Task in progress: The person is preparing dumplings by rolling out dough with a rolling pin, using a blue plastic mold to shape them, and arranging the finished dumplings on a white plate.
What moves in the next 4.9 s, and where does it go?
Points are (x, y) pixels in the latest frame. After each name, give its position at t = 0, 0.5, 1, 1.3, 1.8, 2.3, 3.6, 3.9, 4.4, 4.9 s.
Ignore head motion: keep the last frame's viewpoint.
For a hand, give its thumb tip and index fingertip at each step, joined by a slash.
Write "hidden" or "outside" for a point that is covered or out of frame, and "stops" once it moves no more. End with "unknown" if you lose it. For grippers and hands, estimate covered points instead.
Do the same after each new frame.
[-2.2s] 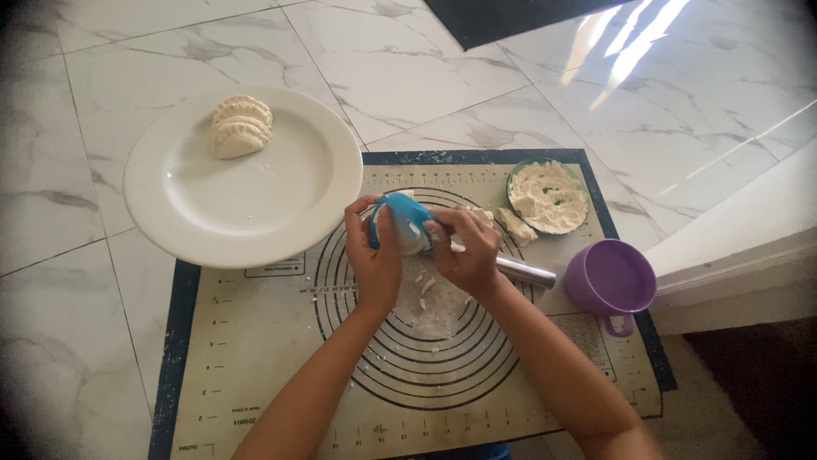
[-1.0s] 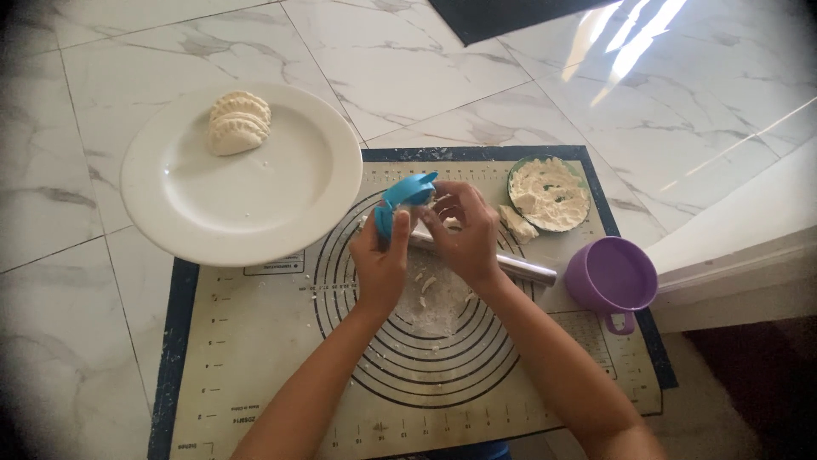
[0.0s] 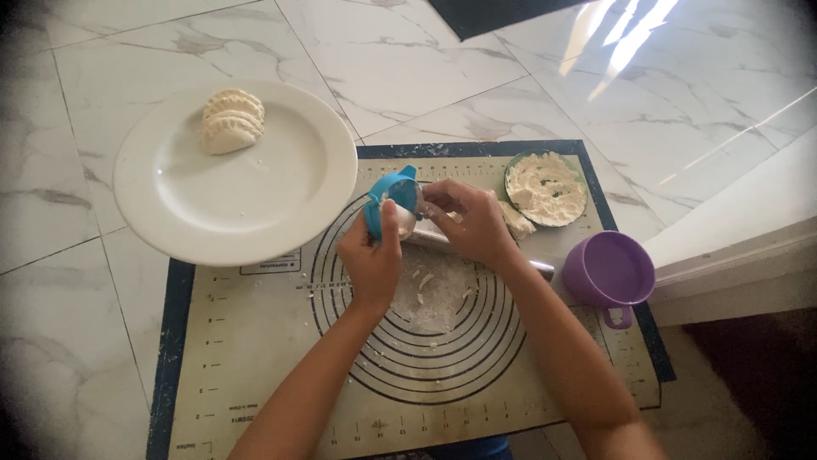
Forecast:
blue plastic dumpling mold: (391, 202) (405, 214) (398, 214) (395, 214) (387, 218) (384, 215) (382, 225) (382, 227) (377, 230) (370, 225)
crimped dough dumpling: (403, 222) (402, 228) (395, 224) (398, 225) (392, 232) (394, 232) (391, 239) (393, 240) (388, 242) (382, 241)
clear plastic knife: hidden hidden (446, 179) (433, 196) (425, 198) (512, 240) (501, 239) (500, 241) (495, 245) (501, 237)
left hand: (389, 206)/(395, 233) (384, 197)/(402, 213) (365, 189)/(386, 178) (375, 190)/(383, 182) (387, 201)/(389, 181) (402, 244)/(389, 160) (406, 253)/(393, 177) (410, 255)/(395, 173) (396, 250)/(368, 171) (388, 254)/(353, 170)
right hand: (426, 206)/(420, 190) (436, 224)/(441, 223) (455, 187)/(448, 171) (443, 201)/(438, 192) (446, 200)/(434, 192) (439, 214)/(417, 199) (423, 230)/(410, 212) stops

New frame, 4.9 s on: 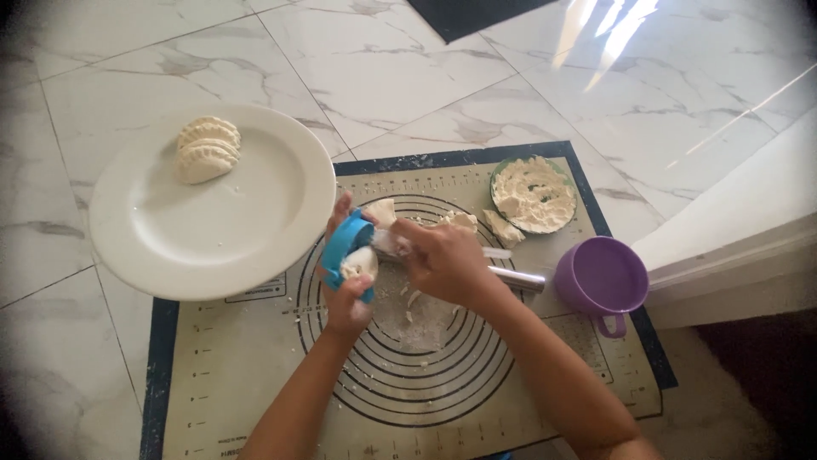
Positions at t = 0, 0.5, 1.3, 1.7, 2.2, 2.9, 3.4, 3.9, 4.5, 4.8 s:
blue plastic dumpling mold: (347, 250) (357, 254) (359, 252) (356, 249) (378, 244) (382, 262) (384, 268) (383, 252) (369, 242) (379, 248)
crimped dough dumpling: (360, 266) (370, 268) (369, 267) (363, 263) (380, 264) (382, 279) (382, 283) (377, 276) (372, 265) (380, 272)
clear plastic knife: (486, 252) (390, 237) (393, 252) (394, 228) (433, 238) (491, 253) (492, 244) (489, 232) (508, 240) (501, 250)
left hand: (366, 280)/(328, 194) (388, 288)/(359, 197) (384, 290)/(371, 197) (310, 240)/(350, 178) (350, 221)/(374, 193) (369, 227)/(379, 245) (377, 227)/(389, 253) (370, 232)/(386, 236) (350, 223)/(374, 200) (351, 227)/(383, 213)
right hand: (409, 252)/(390, 228) (404, 249)/(396, 237) (402, 263)/(393, 242) (405, 241)/(403, 227) (412, 244)/(409, 232) (408, 238)/(396, 232) (401, 239)/(398, 236) (403, 236)/(406, 237) (406, 238)/(419, 232) (411, 243)/(410, 232)

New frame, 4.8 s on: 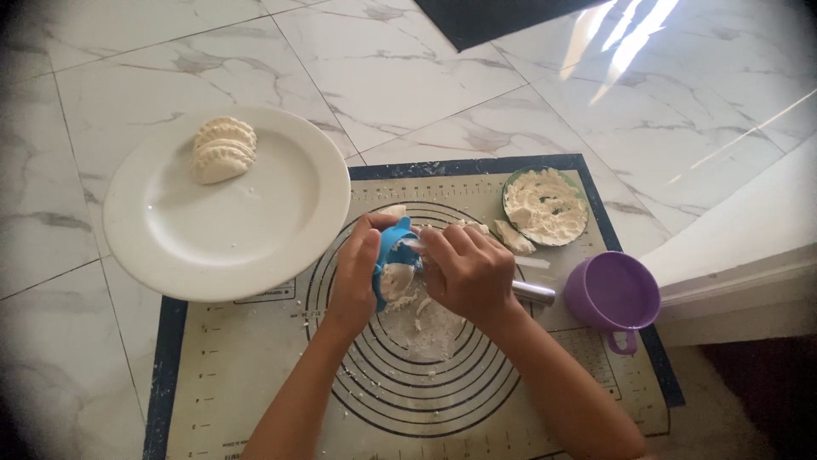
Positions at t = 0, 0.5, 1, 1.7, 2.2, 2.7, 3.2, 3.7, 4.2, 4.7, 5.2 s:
blue plastic dumpling mold: (396, 256) (388, 251) (381, 259) (370, 254) (371, 256) (347, 254) (338, 260) (340, 258) (343, 257) (358, 263) (330, 255)
crimped dough dumpling: (396, 280) (388, 273) (377, 276) (363, 280) (369, 276) (357, 274) (361, 265) (366, 265) (379, 255) (390, 236) (371, 284)
clear plastic knife: (518, 261) (517, 249) (406, 248) (507, 257) (492, 268) (478, 295) (381, 291) (382, 298) (392, 291) (425, 248) (439, 222)
left hand: (369, 235)/(399, 220) (370, 226)/(394, 220) (397, 272)/(389, 226) (373, 249)/(389, 227) (352, 242)/(373, 216) (325, 263)/(332, 221) (357, 278)/(318, 232) (357, 286)/(319, 238) (343, 281)/(321, 232) (369, 282)/(338, 226) (329, 273)/(301, 220)
right hand: (427, 251)/(426, 240) (428, 247)/(429, 241) (418, 257)/(420, 251) (424, 255)/(405, 253) (415, 272)/(411, 272) (406, 273)/(390, 260) (397, 277)/(383, 270) (396, 287)/(379, 280) (395, 271)/(385, 261) (414, 230)/(408, 268) (447, 222)/(442, 212)

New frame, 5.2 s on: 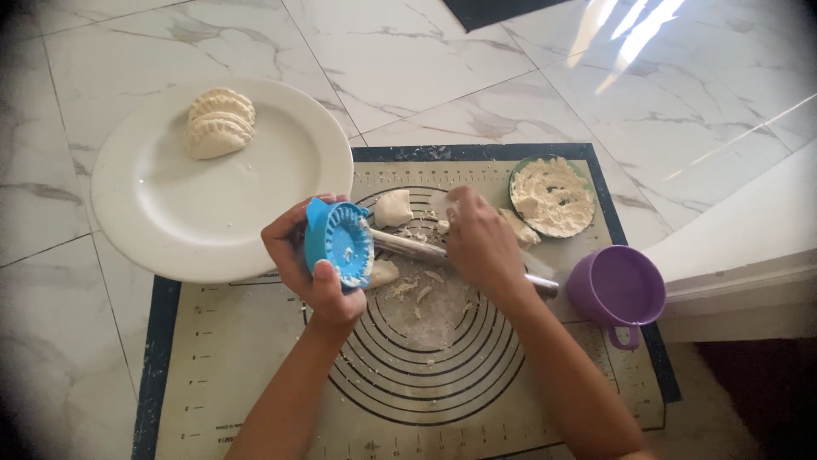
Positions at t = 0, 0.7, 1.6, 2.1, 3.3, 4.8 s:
blue plastic dumpling mold: (340, 243) (323, 239) (322, 236) (322, 236) (71, 246) (409, 254)
crimped dough dumpling: (382, 273) (367, 276) hidden hidden (240, 170) (237, 152)
clear plastic knife: (449, 212) (478, 244) (478, 244) (478, 244) (478, 244) (459, 249)
left hand: (340, 261)/(309, 205) (306, 255)/(284, 199) (312, 249)/(290, 198) (311, 248)/(289, 198) (10, 286)/(11, 223) (439, 266)/(422, 225)
right hand: (455, 212)/(451, 202) (389, 273)/(386, 264) (357, 299)/(367, 293) (361, 296)/(362, 292) (264, 165)/(254, 155) (473, 238)/(463, 231)

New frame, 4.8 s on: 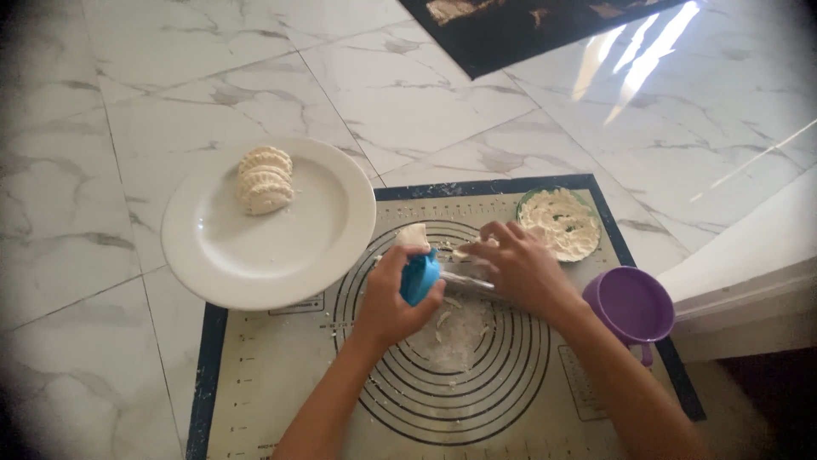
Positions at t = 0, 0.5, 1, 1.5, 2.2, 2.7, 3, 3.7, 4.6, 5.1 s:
blue plastic dumpling mold: (419, 276) (409, 278) (406, 275) (407, 272) (402, 276) (410, 280) (409, 279) (401, 273) stops
clear plastic knife: (465, 270) (452, 240) (426, 276) (418, 288) (422, 287) (419, 289) (415, 294) (418, 297) (418, 290) (413, 289)
left hand: (446, 287)/(429, 249) (403, 255)/(417, 244) (370, 263)/(415, 246) (404, 277)/(414, 247) (374, 265)/(403, 253) (389, 266)/(416, 256) (398, 277)/(416, 252) (402, 284)/(413, 248) (385, 260)/(413, 240) (382, 260)/(411, 238)
right hand: (478, 259)/(468, 253) (470, 245)/(466, 241) (436, 283)/(433, 278) (421, 299)/(424, 303) (428, 286)/(429, 289) (425, 294)/(429, 293) (421, 297)/(429, 307) (422, 305)/(432, 313) (429, 285)/(427, 295) (422, 287)/(420, 294)

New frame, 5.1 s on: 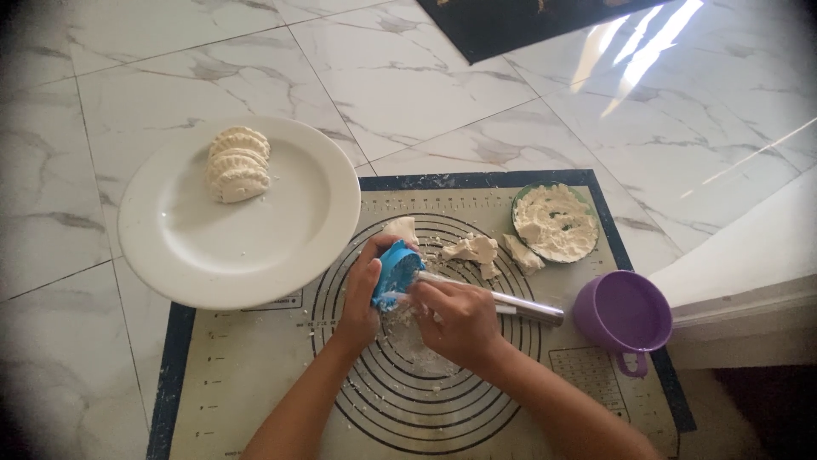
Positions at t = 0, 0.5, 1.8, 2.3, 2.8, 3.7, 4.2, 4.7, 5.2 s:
blue plastic dumpling mold: (397, 275) (401, 274) (385, 275) (388, 278) (392, 287) (384, 278) (384, 277) (390, 288) (381, 283)
clear plastic knife: (406, 298) (404, 288) (404, 305) (400, 307) (401, 316) (398, 306) (496, 282) (503, 302) (418, 274)
left hand: (374, 265)/(405, 240) (378, 262)/(410, 242) (357, 268)/(392, 244) (364, 275)/(399, 246) (373, 283)/(406, 254) (353, 274)/(382, 245) (362, 277)/(391, 248) (367, 283)/(398, 251) (356, 286)/(386, 248)
right hand: (416, 294)/(413, 301) (421, 285)/(411, 285) (409, 304)/(412, 308) (406, 301)/(406, 310) (407, 311)/(408, 317) (408, 304)/(410, 311) (414, 294)/(419, 298) (419, 295)/(425, 302) (434, 275)/(438, 278)

